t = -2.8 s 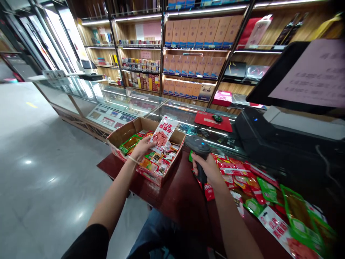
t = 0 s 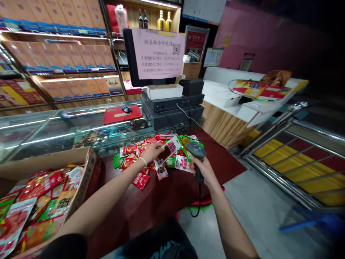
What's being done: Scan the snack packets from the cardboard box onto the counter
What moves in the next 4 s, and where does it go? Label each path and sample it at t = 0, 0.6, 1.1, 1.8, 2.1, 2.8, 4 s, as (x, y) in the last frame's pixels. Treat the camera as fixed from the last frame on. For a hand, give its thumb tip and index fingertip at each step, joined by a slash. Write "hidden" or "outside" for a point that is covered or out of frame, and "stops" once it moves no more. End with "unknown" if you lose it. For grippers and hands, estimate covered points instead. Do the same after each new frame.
black barcode scanner: (196, 153) (194, 153) (152, 152) (50, 184) (42, 189) (56, 180) (111, 158)
white packet with dark snack: (14, 224) (14, 224) (14, 224) (14, 224) (17, 221) outside (74, 159)
left hand: (166, 150)/(165, 151) (156, 138)/(157, 135) (74, 152)/(77, 147) outside (25, 225)/(15, 219) outside (64, 170)/(69, 163)
right hand: (191, 156)/(195, 159) (189, 157)/(192, 161) (146, 159)/(152, 165) (37, 199)/(58, 193) (30, 205)/(50, 197) (47, 194)/(66, 189) (106, 170)/(112, 161)

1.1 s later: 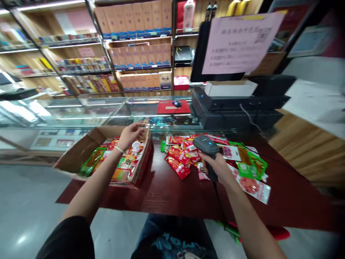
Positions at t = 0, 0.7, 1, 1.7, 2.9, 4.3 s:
black barcode scanner: (206, 149) (131, 146) (125, 148) (134, 145) (168, 142) (250, 168)
white packet with dark snack: (103, 164) (103, 164) (106, 162) (99, 147) (141, 134) (215, 172)
left hand: (145, 129)/(145, 126) (96, 154)/(96, 151) (109, 166)/(105, 160) (98, 146)/(100, 149) (135, 140)/(137, 136) (204, 154)/(204, 152)
right hand: (199, 154)/(203, 161) (124, 153)/(133, 154) (120, 155)/(128, 155) (130, 152)/(138, 153) (164, 150)/(168, 145) (241, 168)/(244, 175)

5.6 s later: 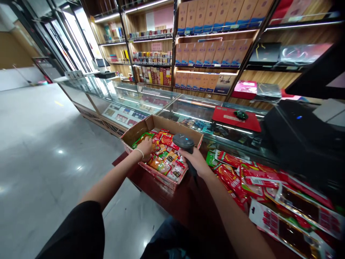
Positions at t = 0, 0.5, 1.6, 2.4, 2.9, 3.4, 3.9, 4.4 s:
black barcode scanner: (184, 145) (187, 146) (255, 171) outside outside (266, 179) (194, 146) (191, 144)
orange snack packet with red edges: (155, 150) (155, 147) (206, 143) (294, 226) (287, 223) (281, 220) (275, 218) (275, 218)
left hand: (153, 151)/(152, 143) (155, 142)/(154, 143) (205, 150)/(204, 141) (288, 212)/(297, 212) (272, 184)/(275, 183) (185, 139)/(184, 136) (166, 149)/(170, 141) (167, 145)/(170, 140)
right hand: (179, 151)/(184, 154) (181, 150)/(186, 157) (247, 176)/(250, 179) outside outside (253, 180)/(258, 193) (188, 150)/(192, 153) (185, 148)/(190, 152)

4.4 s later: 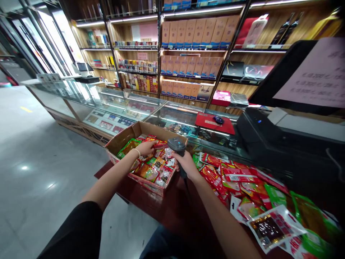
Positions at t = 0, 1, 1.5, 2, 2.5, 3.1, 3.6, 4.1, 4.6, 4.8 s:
black barcode scanner: (177, 148) (197, 163) (240, 178) outside outside (231, 172) (182, 157) (188, 159) (193, 162) (195, 164)
red snack packet with white stripe: (158, 145) (168, 134) (204, 148) (269, 194) (258, 183) stops
orange snack packet with red edges: (148, 172) (148, 172) (148, 172) (148, 172) (148, 172) (148, 172) (148, 172) (157, 163) (160, 142) (152, 143)
left hand: (154, 151)/(158, 146) (171, 140)/(169, 137) (206, 153)/(199, 150) (268, 190)/(268, 187) (254, 177)/(255, 177) (178, 147)/(177, 148) (152, 165)/(154, 163) (154, 164)/(154, 163) (156, 142)/(157, 138) (154, 134)/(160, 138)
right hand: (171, 153)/(176, 156) (193, 171)/(196, 164) (233, 185)/(235, 178) outside (338, 252)/(337, 256) (223, 176)/(226, 186) (176, 161)/(181, 167) (182, 164)/(187, 172) (186, 168)/(191, 177) (189, 170)/(194, 180)

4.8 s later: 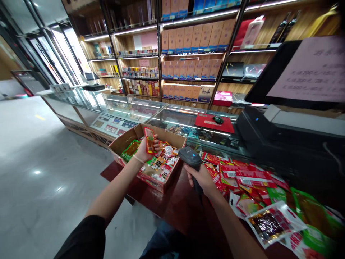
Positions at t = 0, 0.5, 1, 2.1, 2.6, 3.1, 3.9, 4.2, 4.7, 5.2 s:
black barcode scanner: (190, 160) (206, 163) (212, 175) (275, 187) (296, 197) (247, 175) (166, 147) (166, 147) (167, 147) (190, 149)
orange snack packet with red edges: (150, 141) (169, 144) (184, 143) (227, 153) (245, 167) (224, 161) stops
green snack packet: (130, 150) (130, 150) (130, 150) (130, 150) (130, 150) (130, 150) (130, 150) (136, 146) (138, 139) (157, 136)
left hand: (153, 133)/(158, 137) (163, 131)/(174, 136) (182, 137)/(183, 136) (222, 153)/(227, 152) (239, 167)/(242, 163) (199, 147)/(200, 145) (134, 141)/(134, 139) (138, 157)/(135, 150) (138, 135)/(140, 138) (156, 144)/(156, 140)
right hand: (184, 165)/(189, 174) (199, 170)/(201, 176) (207, 183)/(210, 172) (264, 188)/(266, 195) (284, 198)/(285, 202) (237, 179)/(239, 189) (162, 150)/(167, 158) (162, 152)/(167, 159) (163, 152)/(168, 160) (185, 155)/(188, 157)

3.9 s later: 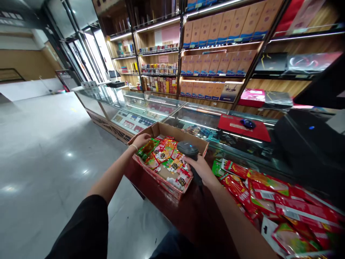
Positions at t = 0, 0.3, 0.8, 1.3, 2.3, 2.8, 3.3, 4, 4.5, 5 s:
black barcode scanner: (188, 153) (188, 152) (189, 153) (219, 160) (333, 224) outside outside (198, 158) stops
green snack packet: (147, 147) (152, 145) (156, 139) (177, 138) (263, 163) (306, 193) (284, 185) stops
small pink and white snack packet: hidden hidden hidden hidden hidden hidden hidden (174, 167) (176, 175) (178, 160)
left hand: (151, 141)/(151, 138) (154, 157)/(151, 149) (156, 135)/(158, 137) (176, 148)/(175, 142) (249, 164)/(246, 163) (292, 195)/(307, 190) (256, 169)/(259, 168) (167, 159)/(167, 159) (180, 182)/(174, 178) (178, 161)/(176, 161)
right hand: (183, 156)/(188, 165) (182, 157)/(187, 166) (184, 157)/(189, 167) (213, 167)/(215, 169) (319, 223)/(315, 228) outside (341, 234)/(337, 244) (190, 162)/(194, 169) (190, 161)/(194, 170) (191, 161)/(193, 167)

